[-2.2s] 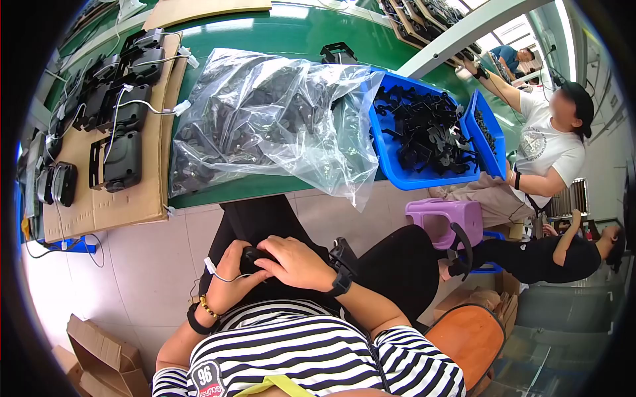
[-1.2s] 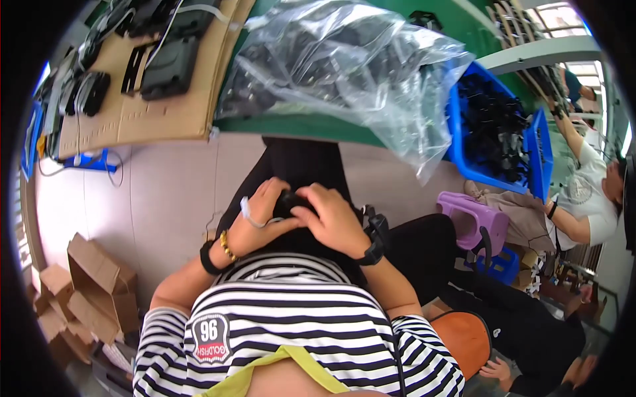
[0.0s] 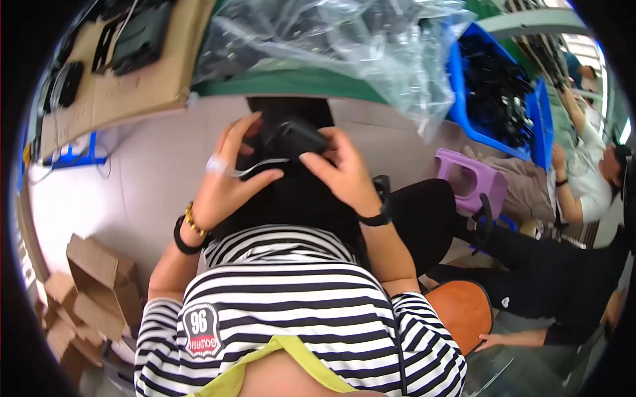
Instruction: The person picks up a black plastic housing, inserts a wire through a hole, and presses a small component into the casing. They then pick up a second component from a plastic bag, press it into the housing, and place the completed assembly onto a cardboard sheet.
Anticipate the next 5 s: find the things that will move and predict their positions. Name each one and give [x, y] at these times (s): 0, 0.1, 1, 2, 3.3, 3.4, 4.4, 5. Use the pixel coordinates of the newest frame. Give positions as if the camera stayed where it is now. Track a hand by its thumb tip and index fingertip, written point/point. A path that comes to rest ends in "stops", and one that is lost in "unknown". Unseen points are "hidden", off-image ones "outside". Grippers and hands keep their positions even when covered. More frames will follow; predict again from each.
black plastic housing with white wire: [296, 139] [306, 136] [274, 153] [290, 153] [274, 146] [279, 140] [302, 138] [309, 144]
small black knob screw: hidden hidden hidden hidden [292, 164] [293, 158] [336, 141] [319, 143]
left hand: [274, 173]/[254, 113] [271, 164]/[251, 113] [269, 159]/[278, 137] [288, 161]/[291, 141] [279, 155]/[284, 137] [280, 148]/[284, 127] [295, 140]/[300, 121] [309, 154]/[314, 128]
right hand: [302, 160]/[308, 137] [315, 159]/[318, 135] [334, 163]/[333, 144] [399, 27]/[408, 17] [298, 172]/[292, 155] [298, 166]/[296, 151] [336, 150]/[338, 133] [327, 153]/[322, 139]

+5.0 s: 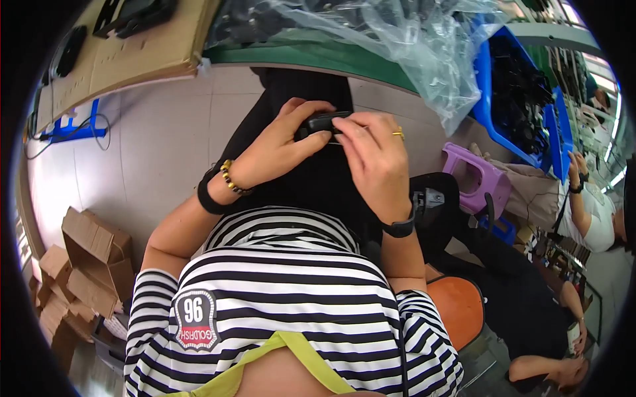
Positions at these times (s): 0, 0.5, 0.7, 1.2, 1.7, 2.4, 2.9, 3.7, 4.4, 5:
black plastic housing with white wire: [324, 125] [315, 125] [311, 127] [302, 115] [298, 116] [306, 115] stops
left hand: [322, 136]/[329, 108] [311, 139]/[322, 112] [303, 146]/[317, 115] [295, 135]/[306, 100] [296, 136]/[308, 100] [296, 134]/[306, 99] [295, 136]/[307, 102] stops
right hand: [343, 136]/[340, 120] [332, 142]/[330, 126] [327, 145]/[330, 128] [313, 124]/[330, 120] [303, 114]/[331, 113] [316, 128]/[335, 115] [315, 133]/[334, 124] [317, 128]/[339, 115] [312, 131]/[334, 117] [310, 132]/[330, 120]

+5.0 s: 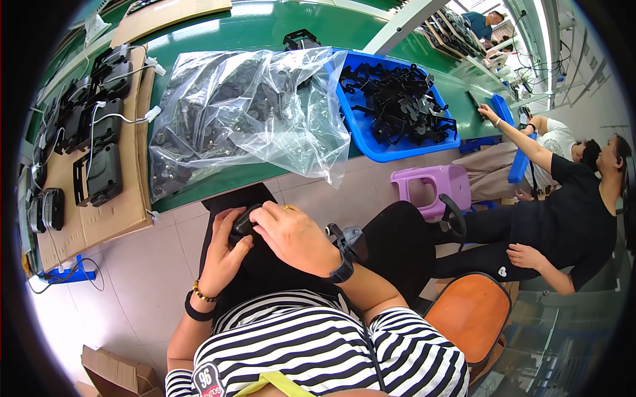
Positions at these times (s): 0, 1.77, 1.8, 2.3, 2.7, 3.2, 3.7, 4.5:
black plastic housing with white wire: [243, 223] [253, 221] [252, 221] [251, 225] [250, 227] [251, 228] [255, 229] [258, 231]
left hand: [249, 242]/[244, 211] [257, 235]/[249, 206] [257, 234]/[250, 205] [253, 237]/[247, 211] [254, 241]/[247, 214] [251, 237]/[245, 208] [258, 242]/[248, 214] [263, 246]/[250, 217]
right hand: [251, 234]/[260, 220] [258, 226]/[250, 207] [255, 225]/[248, 206] [257, 225]/[249, 207] [254, 230]/[249, 213] [258, 236]/[253, 214] [259, 229]/[256, 210] [266, 232]/[260, 214]

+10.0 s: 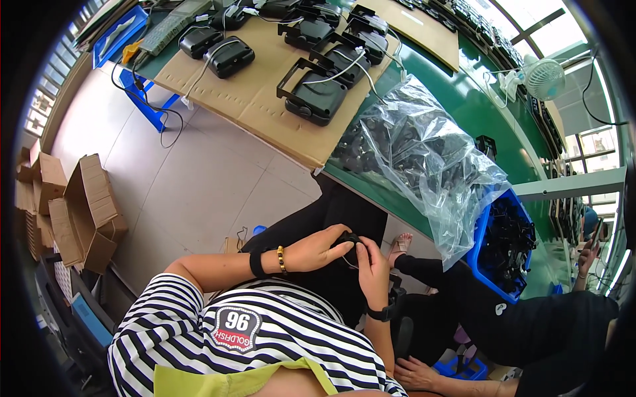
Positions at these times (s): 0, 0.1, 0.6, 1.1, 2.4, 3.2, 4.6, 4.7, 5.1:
black plastic housing with white wire: [349, 242] [346, 241] [257, 89] [274, 54] [280, 58] stops
black plastic housing with white wire: [230, 57] [230, 57] [230, 57] [230, 57] [225, 57] [195, 68] [331, 252] [328, 252] [327, 256]
left hand: [351, 247]/[351, 234] [347, 243]/[347, 234] [241, 52]/[260, 54] [286, 23]/[284, 28] [224, 66]/[224, 30] [206, 90]/[175, 32] [331, 248]/[339, 245] [329, 248]/[335, 245] [330, 250]/[335, 249]
right hand: [358, 246]/[357, 239] [359, 247]/[355, 240] [344, 224]/[335, 222] [342, 227]/[334, 225] [333, 230]/[331, 226] [333, 235]/[330, 227] [496, 233]/[501, 230] [492, 230]/[497, 227] [519, 245]/[515, 243]

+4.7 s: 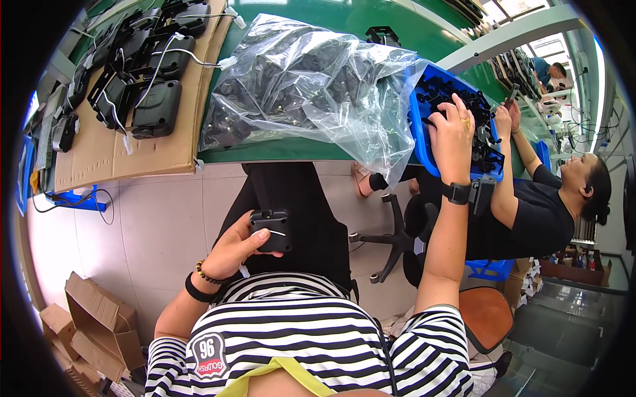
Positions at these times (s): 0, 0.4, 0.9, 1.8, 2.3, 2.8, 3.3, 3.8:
black mounting bracket: hidden [449, 116] [379, 151] [289, 225] [286, 229] [287, 244] stops
left hand: [265, 229]/[274, 219] [268, 229]/[278, 222] [265, 210]/[273, 213] [272, 215]/[278, 209] [271, 219]/[278, 214] [270, 227]/[277, 217] [269, 233]/[275, 223] [272, 232]/[276, 223]
right hand: [433, 118]/[436, 112] [472, 120]/[466, 120] [370, 197]/[369, 186] [289, 257]/[281, 246] [283, 268]/[270, 259] [326, 208]/[322, 194] [365, 105]/[364, 96] [367, 110]/[368, 99]

